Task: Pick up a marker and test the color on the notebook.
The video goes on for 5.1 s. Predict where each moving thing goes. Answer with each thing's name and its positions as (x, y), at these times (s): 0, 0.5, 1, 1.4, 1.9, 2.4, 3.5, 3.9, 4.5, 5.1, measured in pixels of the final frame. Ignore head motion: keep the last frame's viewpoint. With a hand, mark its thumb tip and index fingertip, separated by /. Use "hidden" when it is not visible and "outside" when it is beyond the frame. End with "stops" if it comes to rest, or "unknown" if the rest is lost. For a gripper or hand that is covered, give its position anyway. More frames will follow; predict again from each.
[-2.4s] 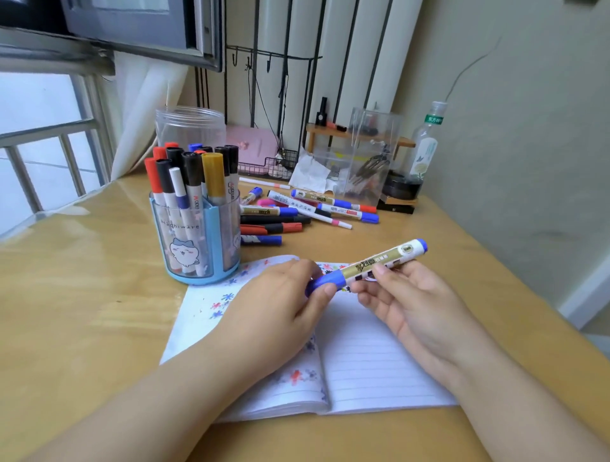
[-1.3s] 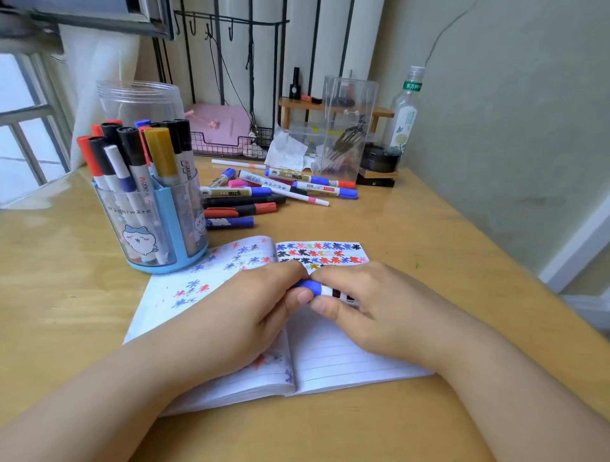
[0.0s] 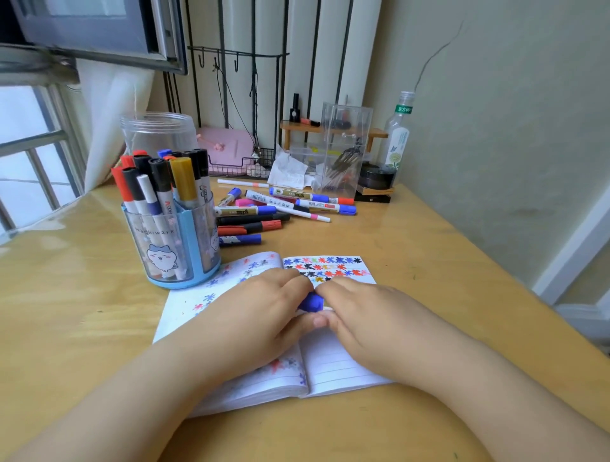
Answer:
white and gold marker with blue ends: (325, 306) (379, 374) (436, 324) (384, 257) (407, 245) (393, 253) (399, 250) (408, 234) (388, 242) (385, 248)
blue marker cap: (311, 303) (346, 379) (284, 313) (333, 285) (332, 292) (332, 297) (331, 298) (325, 266) (326, 266) (342, 271)
left hand: (324, 311)/(300, 311) (356, 388)/(309, 380) (304, 316)/(283, 307) (336, 276)/(325, 283) (337, 297)/(326, 305) (339, 306)/(327, 312) (339, 307)/(328, 312) (337, 267)/(324, 284) (335, 271)/(331, 279) (351, 276)/(346, 283)
right hand: (314, 304)/(315, 294) (369, 375)/(357, 379) (407, 293)/(400, 256) (373, 258)/(358, 235) (369, 245)/(380, 254) (359, 255)/(380, 264) (367, 261)/(384, 265) (364, 237)/(372, 235) (364, 241)/(380, 253) (364, 242)/(386, 256)

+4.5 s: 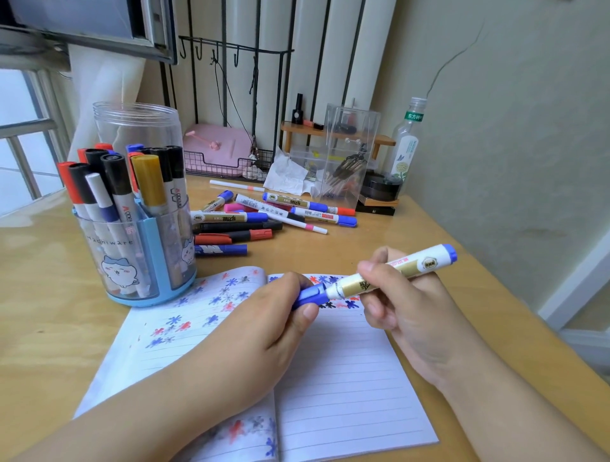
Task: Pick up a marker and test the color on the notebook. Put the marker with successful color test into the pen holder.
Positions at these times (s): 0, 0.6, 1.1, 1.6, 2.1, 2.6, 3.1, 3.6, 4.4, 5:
white and gold marker with blue ends: (389, 272) (386, 284) (348, 264) (323, 290) (244, 159) (122, 47) (81, 49) (118, 52) outside (3, 311)
blue marker cap: (311, 297) (330, 309) (302, 286) (302, 286) (275, 133) (178, 19) (143, 23) (218, 20) outside (42, 247)
clear plastic jar: (138, 131) (138, 131) (138, 131) (138, 131) (137, 131) (160, 148) (126, 164) outside (97, 271) (81, 286)
left hand: (321, 306)/(316, 314) (340, 317)/(333, 325) (314, 291)/(301, 290) (330, 284)/(306, 276) (58, 85)/(67, 85) (92, 112)/(103, 91) (77, 121)/(79, 122) outside outside outside
right hand: (360, 269)/(379, 286) (359, 274)/(386, 292) (334, 253)/(334, 284) (313, 314)/(305, 285) (231, 169)/(235, 187) (122, 40)/(132, 76) (79, 36)/(87, 71) (126, 49)/(133, 75) outside/(145, 28) (23, 141)/(68, 179)

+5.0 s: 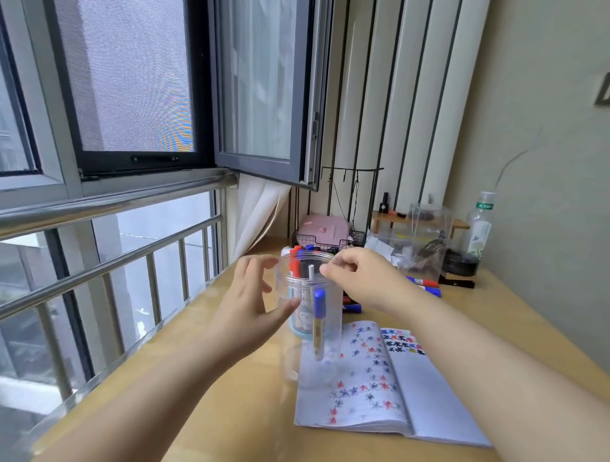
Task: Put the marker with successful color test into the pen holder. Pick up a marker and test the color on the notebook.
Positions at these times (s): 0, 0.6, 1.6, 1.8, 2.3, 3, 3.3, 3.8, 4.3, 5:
white and gold marker with blue ends: (318, 326) (297, 313) (262, 297) (264, 299) stops
blue marker cap: (319, 303) (289, 292) (250, 289) stops
clear plastic jar: (310, 322) (310, 310) (264, 289) stops
blue pen holder full of markers: (313, 310) (313, 310) (308, 286) (307, 286) (303, 289) stops
thin white marker with pink band: (394, 293) (394, 293) (394, 293) (394, 293) (394, 293) (394, 293) (394, 293) (399, 291) (431, 314) (434, 334)
small white marker cap: (412, 300) (412, 300) (412, 300) (412, 300) (412, 300) (412, 300) (412, 300) (419, 296) (416, 312) (393, 329)
left hand: (300, 299)/(283, 263) (333, 335)/(281, 275) (285, 304)/(245, 261) (284, 307)/(246, 259) (265, 310)/(239, 286) (386, 325)/(385, 317) (373, 315)/(369, 310) (368, 311)/(368, 309) (409, 307)/(405, 300) (395, 329)/(383, 339)
right hand: (320, 265)/(325, 276) (335, 308)/(348, 272) (290, 292)/(324, 257) (292, 293)/(326, 257) (320, 298)/(329, 279) (417, 328)/(414, 325) (416, 304)/(412, 299) (409, 294)/(412, 295) (421, 315)/(416, 312) (433, 335)/(419, 330)

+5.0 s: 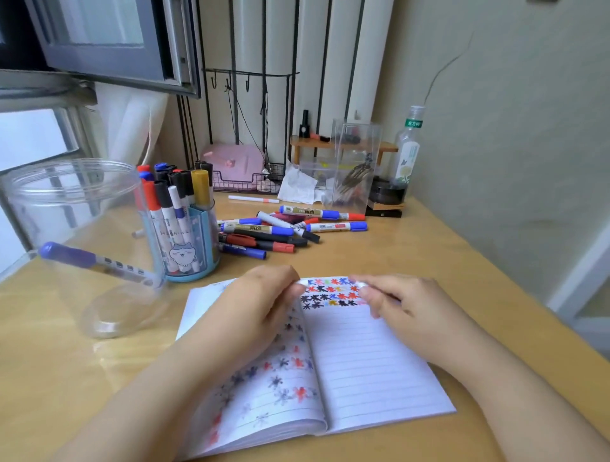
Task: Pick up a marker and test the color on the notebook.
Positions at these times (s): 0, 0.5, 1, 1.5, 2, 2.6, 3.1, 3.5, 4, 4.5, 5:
thin white marker with pink band: (356, 285) (420, 238) (420, 272) (418, 271) (418, 272) (425, 270) (399, 272) (378, 284) (374, 284) outside outside
small white marker cap: (302, 285) (311, 322) (324, 332) (323, 333) (321, 333) (318, 334) (314, 298) (325, 305) (318, 296) outside outside
left hand: (304, 284)/(290, 299) (325, 320)/(308, 331) (332, 333)/(325, 332) (334, 334)/(328, 338) (333, 334)/(329, 337) (329, 327)/(330, 327) (324, 297)/(322, 321) (335, 297)/(324, 328) (325, 300)/(324, 313) outside outside
right hand: (356, 283)/(338, 279) (396, 272)/(385, 264) (386, 278)/(397, 294) (388, 282)/(399, 295) (384, 281)/(398, 296) (390, 278)/(401, 291) (371, 274)/(371, 284) (351, 286)/(355, 293) (360, 279)/(350, 283) outside outside

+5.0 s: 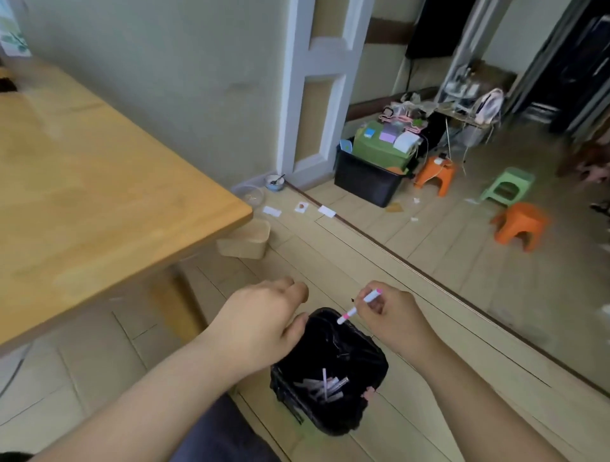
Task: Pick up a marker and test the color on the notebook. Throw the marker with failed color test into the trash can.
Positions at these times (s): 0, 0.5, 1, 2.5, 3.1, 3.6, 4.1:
left hand: (306, 317)/(298, 310) (205, 235)/(198, 226) outside outside outside outside outside
right hand: (358, 302)/(357, 307) (265, 239)/(264, 235) outside outside outside outside outside

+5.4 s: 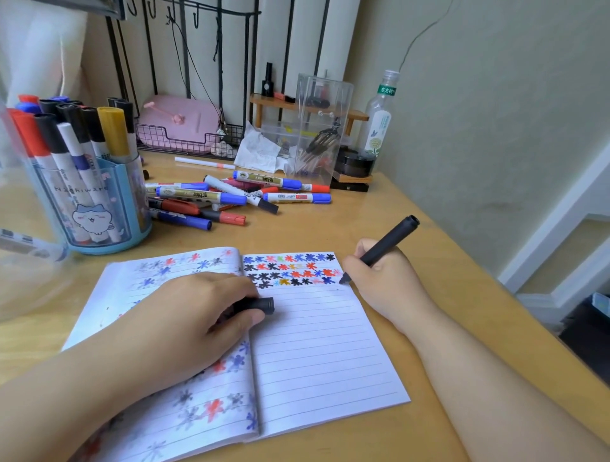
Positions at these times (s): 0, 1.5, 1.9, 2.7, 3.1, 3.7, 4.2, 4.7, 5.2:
black marker: (381, 249) (339, 253) (329, 251) hidden outside hidden hidden hidden hidden
black marker cap: (252, 306) (267, 280) (260, 275) outside outside hidden hidden hidden hidden
red and black marker: (201, 213) (201, 213) (201, 213) (201, 213) (201, 213) (201, 213) (201, 213) (201, 213) (213, 216)
left hand: (264, 311)/(265, 307) (280, 282)/(278, 296) (275, 278)/(262, 295) unknown
right hand: (348, 259)/(365, 269) (295, 250)/(329, 268) (293, 247)/(315, 264) outside outside outside (348, 334)/(344, 324) (254, 237)/(250, 222) (229, 220)/(235, 219)

